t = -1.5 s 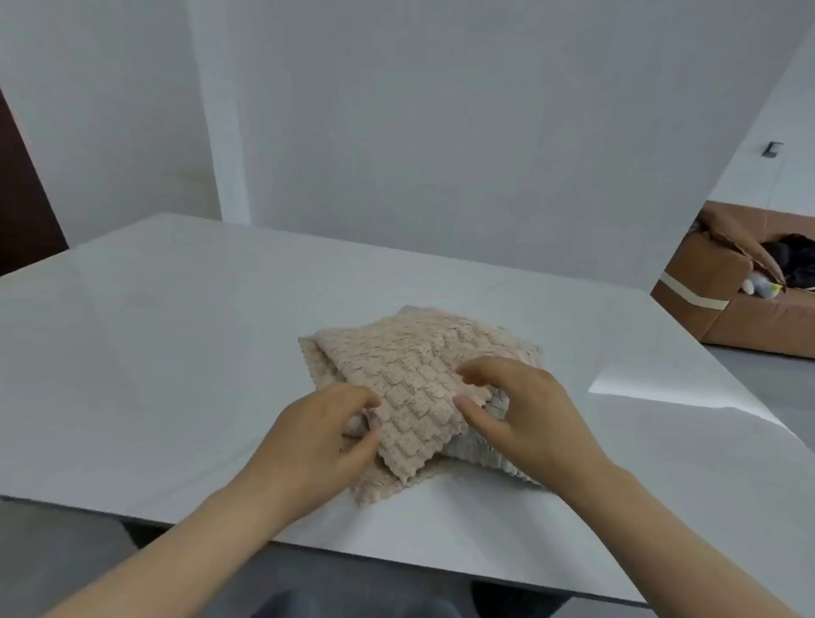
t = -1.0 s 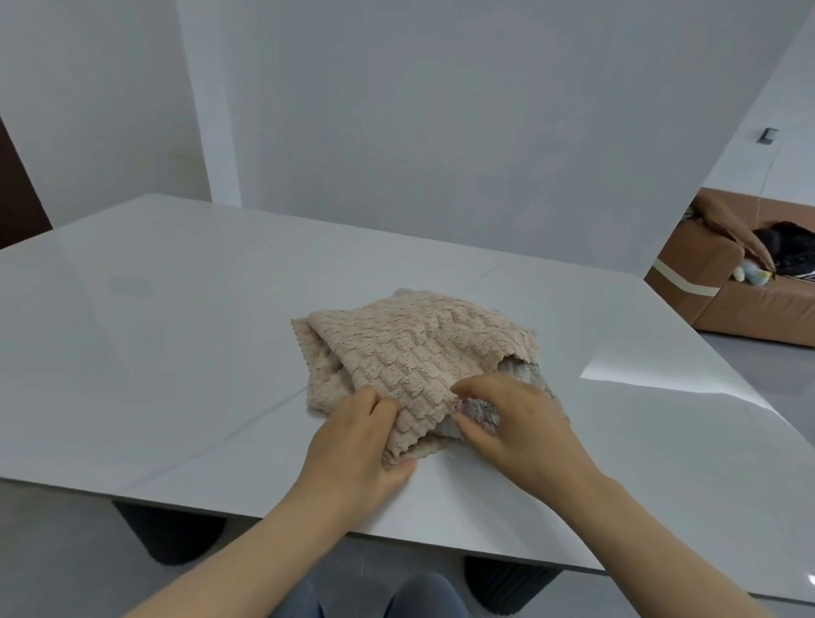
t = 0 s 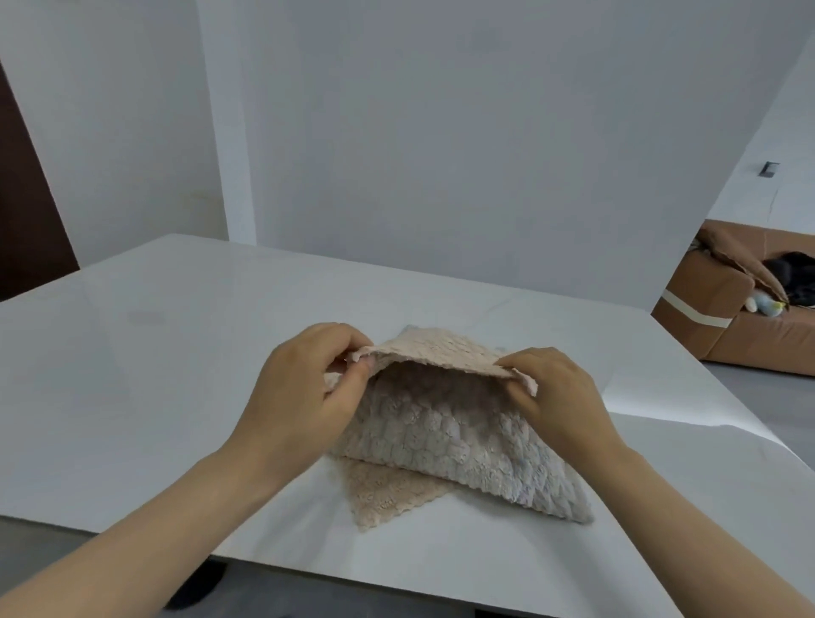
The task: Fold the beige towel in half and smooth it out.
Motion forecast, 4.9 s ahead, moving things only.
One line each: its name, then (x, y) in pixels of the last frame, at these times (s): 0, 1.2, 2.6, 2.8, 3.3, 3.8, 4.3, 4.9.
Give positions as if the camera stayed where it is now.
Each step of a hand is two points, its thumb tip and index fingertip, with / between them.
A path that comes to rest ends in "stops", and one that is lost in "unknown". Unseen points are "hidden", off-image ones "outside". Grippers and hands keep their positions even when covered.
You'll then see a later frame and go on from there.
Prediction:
beige textured towel: (436, 353) (427, 328) (425, 425) (424, 428) (412, 423) (408, 430) (410, 433) (363, 399)
left hand: (368, 354)/(375, 367) (274, 102)/(292, 143) (398, 315)/(397, 316) (387, 320)/(395, 316) (378, 305)/(389, 304) (384, 314)/(401, 312) (383, 318)/(405, 317) (319, 243)/(331, 260)
right hand: (510, 380)/(500, 369) (576, 162)/(567, 167) (442, 325)/(425, 307) (424, 323)/(432, 326) (403, 313)/(416, 320) (393, 319)/(406, 326) (394, 322)/(406, 328) (443, 314)/(458, 321)

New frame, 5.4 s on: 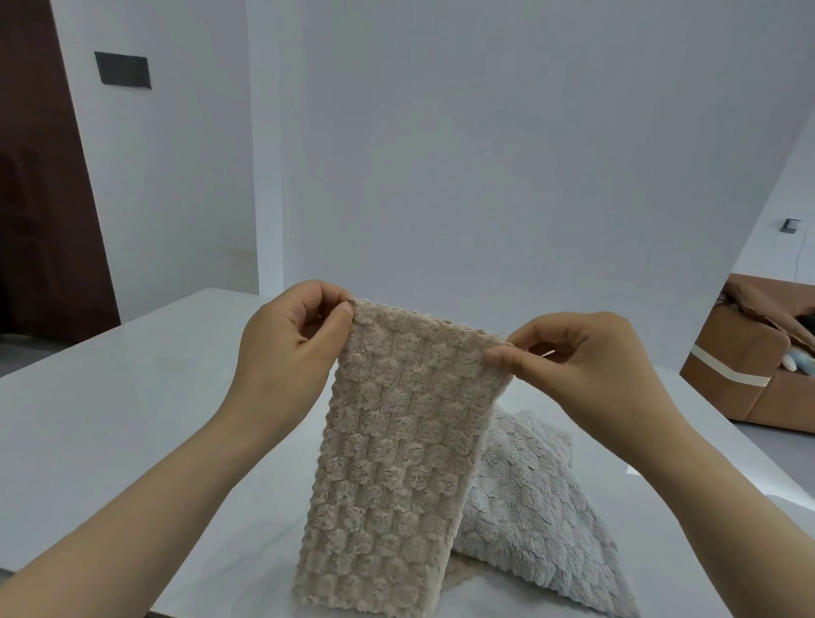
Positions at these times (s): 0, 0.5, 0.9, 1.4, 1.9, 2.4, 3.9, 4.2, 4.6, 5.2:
beige textured towel: (396, 459) (381, 447) (407, 480) (440, 502) (465, 494) (469, 480) (441, 509) (444, 508) (441, 541) (420, 570)
left hand: (345, 304)/(360, 318) (381, 295)/(401, 295) (428, 318)/(445, 318) (439, 408)/(443, 408) (432, 468)/(420, 463) (390, 510)/(386, 526) (315, 426)/(316, 443) (345, 425)/(345, 437) (412, 453)/(413, 457) (406, 484)/(412, 469)
right hand: (485, 353)/(498, 366) (499, 367)/(482, 330) (460, 346)/(460, 359) (467, 364)/(459, 371) (479, 354)/(482, 370) (509, 343)/(508, 351) (571, 426)/(563, 441) (546, 430)/(543, 449) (478, 464)/(483, 474) (477, 493)/(442, 464)

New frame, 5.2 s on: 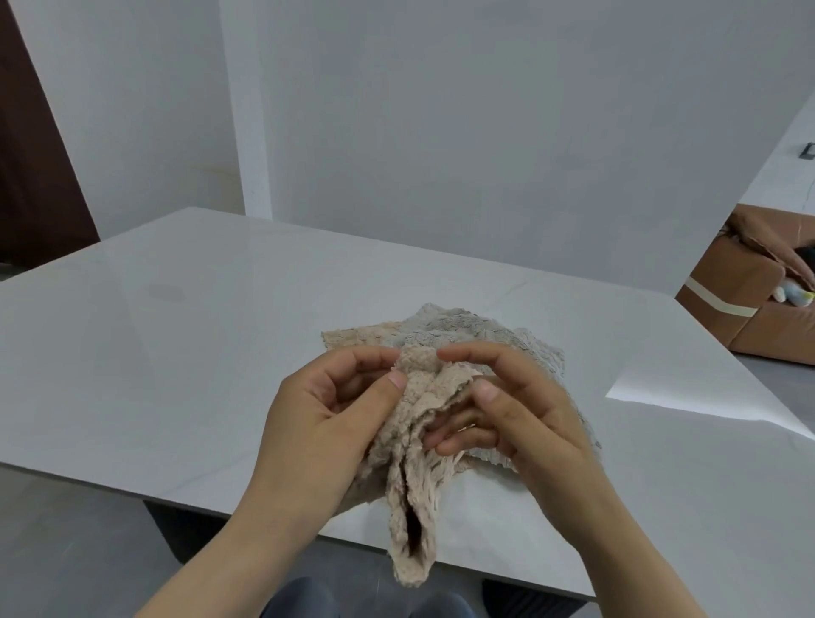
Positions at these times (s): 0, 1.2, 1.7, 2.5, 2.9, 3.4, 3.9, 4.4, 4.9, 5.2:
beige textured towel: (415, 452) (415, 457) (388, 422) (403, 418) (405, 399) (409, 415) (398, 442) (358, 409) (368, 365) (373, 366)
gray textured towel: (478, 334) (478, 334) (478, 334) (478, 334) (478, 334) (478, 334) (478, 334) (482, 359) (471, 309) (466, 321)
pile of beige and gray towels: (363, 338) (363, 338) (363, 338) (363, 338) (363, 338) (363, 338) (363, 338) (370, 330) (373, 301) (387, 345)
left hand: (402, 376)/(408, 360) (410, 394)/(420, 357) (368, 358)/(372, 320) (354, 354)/(371, 348) (373, 384)/(379, 317) (378, 408)/(367, 329) (372, 432)/(364, 353) (339, 403)/(334, 338) (354, 358)/(349, 306) (363, 361)/(355, 308)
right hand: (475, 382)/(440, 356) (428, 365)/(437, 369) (459, 389)/(464, 366) (459, 362)/(473, 340) (461, 364)/(467, 344) (456, 385)/(447, 376) (464, 421)/(463, 407) (430, 423)/(435, 367) (425, 354)/(433, 315) (427, 345)/(440, 316)

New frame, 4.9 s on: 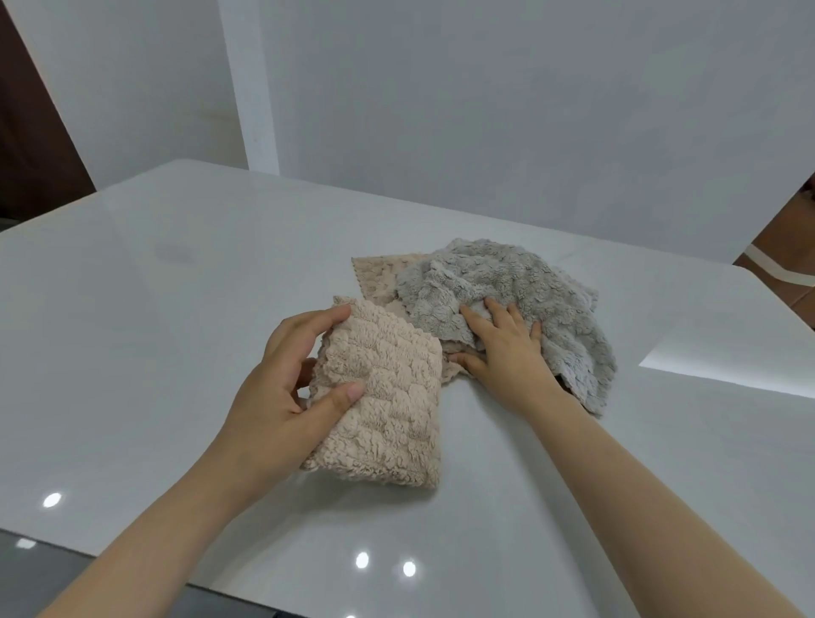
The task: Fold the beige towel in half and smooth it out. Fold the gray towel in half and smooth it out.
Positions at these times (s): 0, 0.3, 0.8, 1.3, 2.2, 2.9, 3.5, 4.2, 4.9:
beige textured towel: (379, 395) (385, 399) (458, 467) (660, 569) (738, 559) (727, 562) stops
pile of beige and gray towels: (388, 280) (405, 332) stops
left hand: (360, 382)/(352, 306) (372, 388)/(361, 310) (443, 466)/(435, 360) (616, 545)/(609, 469) (706, 538)/(679, 459) (623, 502)/(640, 461) (435, 383)/(448, 362) (443, 330)/(449, 320) (449, 271)/(453, 276)
right hand: (452, 351)/(463, 301) (458, 349)/(474, 307) (512, 434)/(486, 446) (710, 516)/(695, 548) (801, 526)/(792, 506) (756, 476)/(747, 452) (522, 381)/(508, 367) (492, 352)/(484, 330) (553, 336)/(550, 336)

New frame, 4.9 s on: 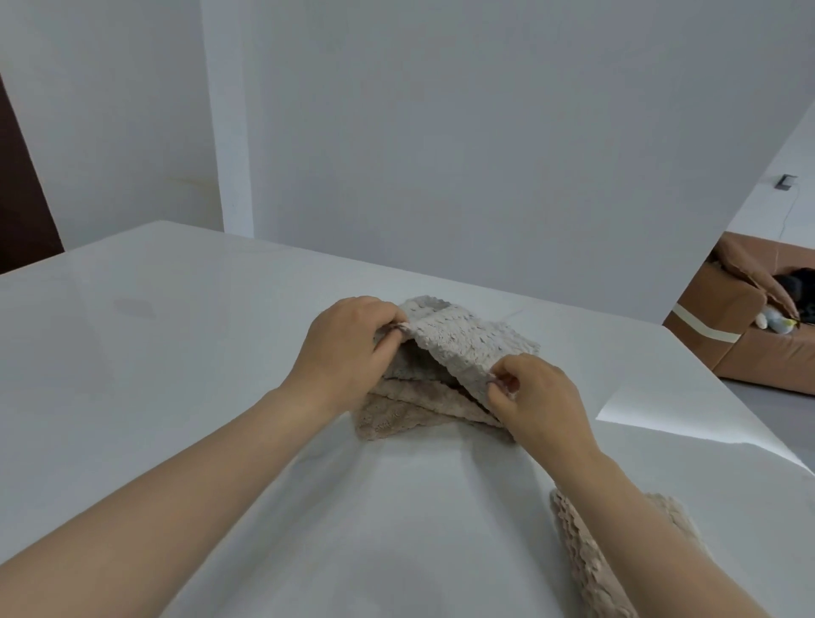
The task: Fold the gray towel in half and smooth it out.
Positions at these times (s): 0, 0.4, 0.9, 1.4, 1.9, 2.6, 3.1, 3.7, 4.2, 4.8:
gray textured towel: (456, 342) (464, 328) (427, 362) (397, 476) (389, 507) (406, 509) (402, 545) (397, 556) (395, 561) (394, 564)
left hand: (401, 325)/(406, 329) (387, 260)/(387, 276) (333, 111)/(318, 139) (289, 314)/(302, 334) (280, 349)/(286, 364) (348, 378)/(353, 368) (388, 439)/(389, 421) (389, 456)/(391, 446) (390, 455)/(396, 451) (399, 458)/(402, 458)
right hand: (492, 382)/(490, 382) (565, 293)/(564, 299) (622, 199)/(631, 223) (531, 382)/(541, 406) (505, 406)/(498, 397) (497, 399)/(487, 397) (441, 459)/(425, 424) (432, 447)/(446, 466) (409, 441)/(413, 445) (405, 448)/(409, 457)

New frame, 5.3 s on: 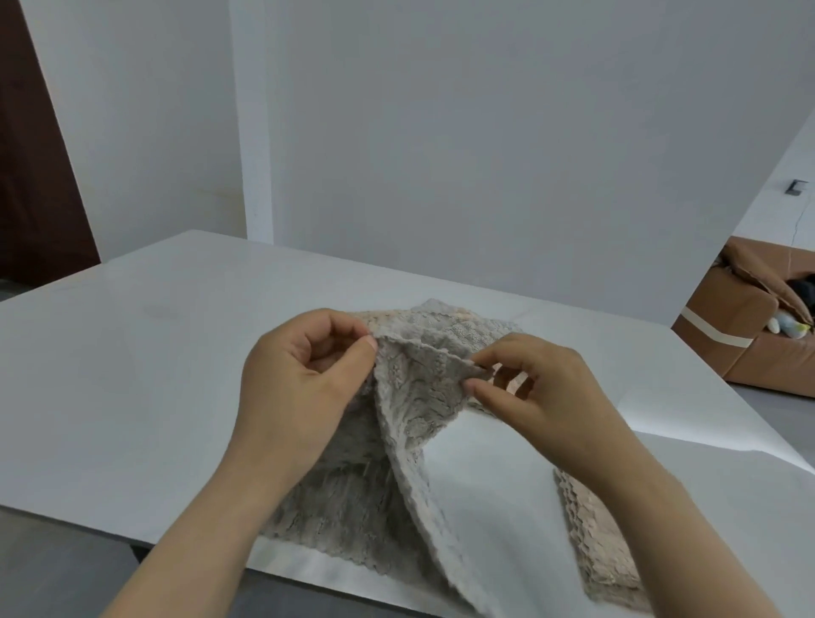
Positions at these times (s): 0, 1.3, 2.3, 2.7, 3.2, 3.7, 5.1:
gray textured towel: (388, 459) (408, 365) (426, 414) (443, 410) (447, 413) (455, 422) (426, 459)
left hand: (372, 340)/(378, 344) (318, 198)/(332, 204) (408, 351)/(396, 327) (402, 398)/(389, 399) (360, 458)/(353, 480) (337, 486)/(318, 525) (306, 385)/(308, 404)
right hand: (466, 382)/(467, 380) (540, 254)/(539, 225) (474, 279)/(477, 298) (484, 286)/(488, 302) (504, 289)/(505, 304) (528, 304)/(526, 317) (560, 375)/(558, 388)

